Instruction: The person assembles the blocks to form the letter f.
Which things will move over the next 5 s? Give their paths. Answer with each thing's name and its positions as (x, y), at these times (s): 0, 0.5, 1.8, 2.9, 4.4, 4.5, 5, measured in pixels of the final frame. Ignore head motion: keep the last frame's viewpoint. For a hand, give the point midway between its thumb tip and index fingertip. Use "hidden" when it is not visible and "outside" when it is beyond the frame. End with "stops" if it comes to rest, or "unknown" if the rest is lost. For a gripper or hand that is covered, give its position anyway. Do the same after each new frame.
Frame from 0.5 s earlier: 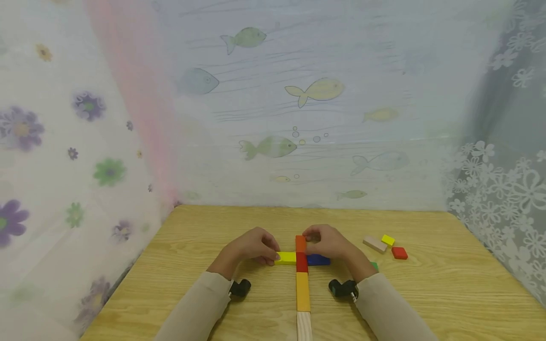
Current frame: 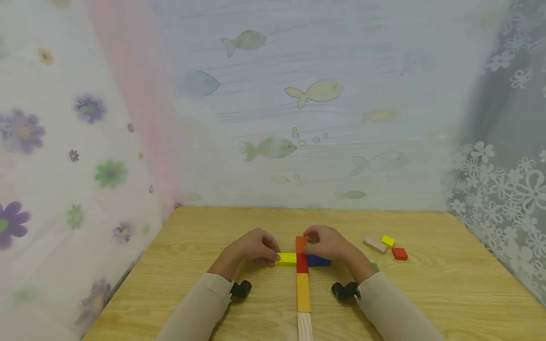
short plain wooden block: (375, 245) (375, 245) hidden (372, 243) (368, 242) (367, 241) (360, 239)
right hand: (300, 243) (306, 240) (358, 228) (370, 241) (365, 242) (364, 241) (356, 238)

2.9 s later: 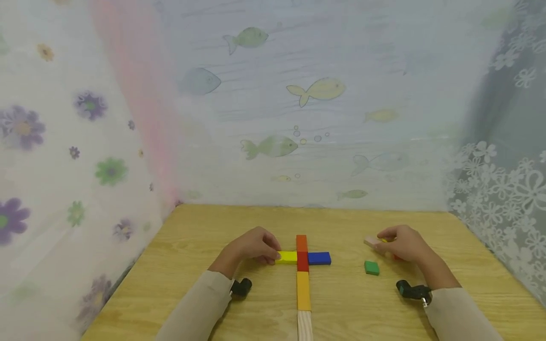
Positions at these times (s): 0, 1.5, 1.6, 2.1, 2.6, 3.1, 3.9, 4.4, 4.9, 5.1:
short plain wooden block: (375, 243) (370, 242) (369, 242) (362, 239) (354, 235) (343, 231) (330, 226) (323, 226) (316, 228) (314, 229)
right hand: (372, 241) (367, 242) (366, 241) (358, 238) (351, 233) (341, 230) (327, 226) (321, 225) (316, 227) (314, 228)

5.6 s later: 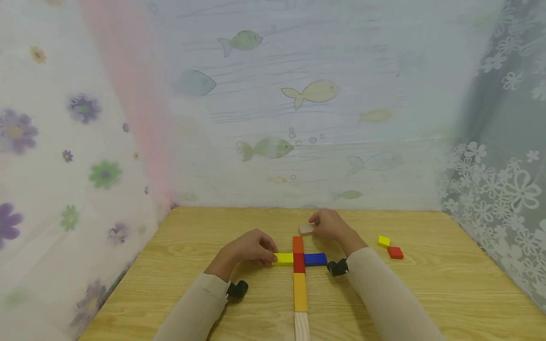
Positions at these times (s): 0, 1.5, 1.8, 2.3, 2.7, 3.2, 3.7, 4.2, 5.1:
right hand: (309, 227) (309, 230) (309, 231) (309, 232) (309, 232) (313, 230) (329, 224) (358, 222) (378, 239)

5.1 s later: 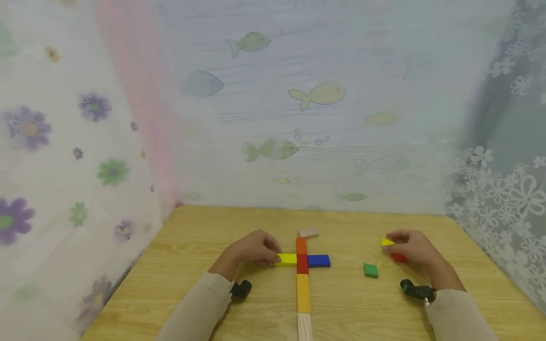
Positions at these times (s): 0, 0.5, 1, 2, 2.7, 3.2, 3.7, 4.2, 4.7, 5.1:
small yellow square block: (388, 243) (388, 243) (388, 244) (386, 243) (385, 238) (376, 227) (368, 223) (353, 221) (341, 221) (336, 223)
right hand: (382, 241) (383, 241) (384, 242) (385, 243) (383, 239) (374, 229) (365, 223) (351, 222) (339, 221) (334, 224)

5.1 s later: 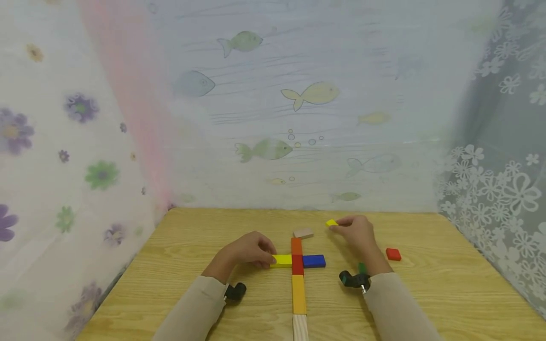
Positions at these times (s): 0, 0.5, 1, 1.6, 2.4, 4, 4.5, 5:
small yellow square block: (332, 224) (326, 231) (325, 232) (322, 231) stops
right hand: (330, 226) (325, 233) stops

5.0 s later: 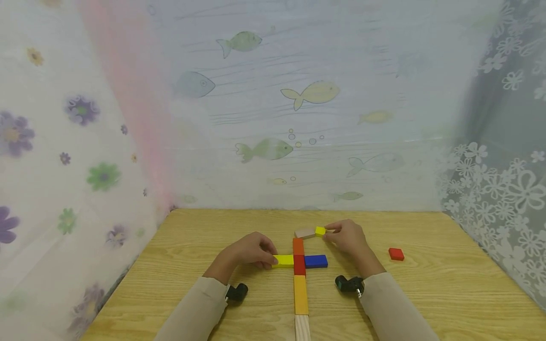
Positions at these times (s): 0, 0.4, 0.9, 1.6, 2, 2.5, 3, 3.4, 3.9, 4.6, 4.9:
right hand: (322, 232) (321, 230) (324, 225) (348, 226) (374, 229) (382, 236) (383, 242) (385, 243) (389, 245) (387, 249) (393, 249)

